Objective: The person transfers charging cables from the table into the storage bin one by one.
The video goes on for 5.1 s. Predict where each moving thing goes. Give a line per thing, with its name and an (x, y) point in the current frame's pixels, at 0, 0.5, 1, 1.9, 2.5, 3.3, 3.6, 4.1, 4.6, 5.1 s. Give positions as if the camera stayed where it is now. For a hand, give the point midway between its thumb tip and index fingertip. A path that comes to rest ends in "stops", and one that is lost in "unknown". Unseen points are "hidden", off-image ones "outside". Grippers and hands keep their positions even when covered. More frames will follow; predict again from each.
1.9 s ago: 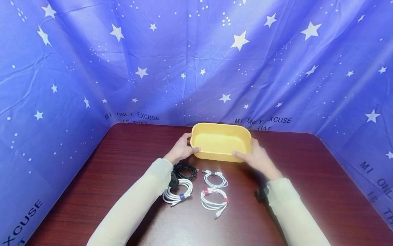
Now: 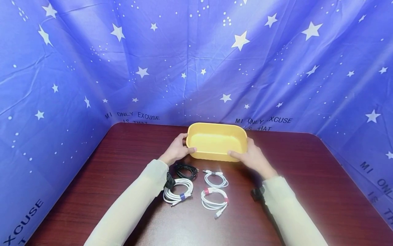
yellow plastic storage bin: (217, 142) (216, 142) (215, 142) (212, 142) (211, 142) (209, 142) (208, 142) (206, 142) stops
left hand: (197, 142) (196, 142) (195, 142) (193, 143) (191, 143) (189, 143) (188, 143) (186, 143) stops
right hand: (243, 145) (240, 145) (240, 145) (237, 145) (235, 145) (233, 145) (231, 145) stops

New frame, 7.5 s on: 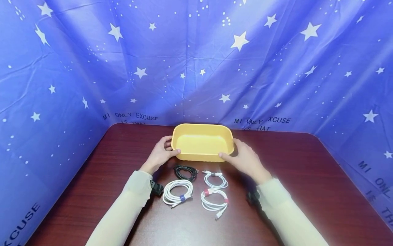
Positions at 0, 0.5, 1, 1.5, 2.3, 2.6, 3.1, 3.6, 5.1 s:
right hand: (232, 147) (231, 149) (228, 151) (223, 159) (218, 170) (216, 172) stops

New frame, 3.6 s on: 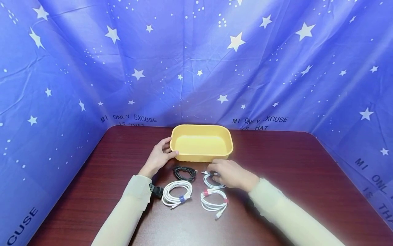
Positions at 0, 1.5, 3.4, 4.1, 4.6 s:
coiled white cable with black strap: (214, 180) (214, 179) (209, 166) (200, 156) (195, 151)
right hand: (216, 176) (217, 175) (210, 161) (200, 151) (196, 146)

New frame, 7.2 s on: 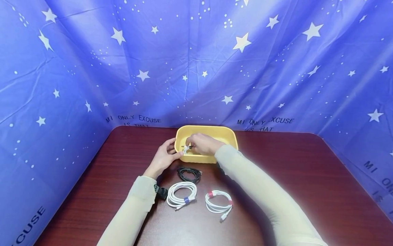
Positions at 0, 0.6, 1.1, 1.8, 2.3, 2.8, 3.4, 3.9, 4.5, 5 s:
right hand: (193, 149) (194, 151) (195, 152) (194, 152) (195, 149) (197, 145) (198, 147) (203, 150) (208, 154) (210, 158)

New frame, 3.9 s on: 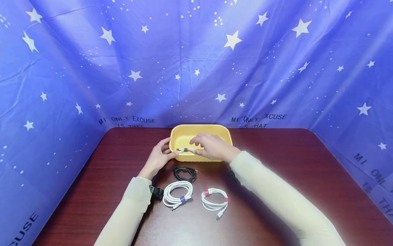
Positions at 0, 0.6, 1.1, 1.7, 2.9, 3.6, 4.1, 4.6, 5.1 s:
right hand: (197, 148) (203, 153) (205, 157) (206, 161) (211, 177) (213, 185) (216, 188) (218, 190) (218, 192)

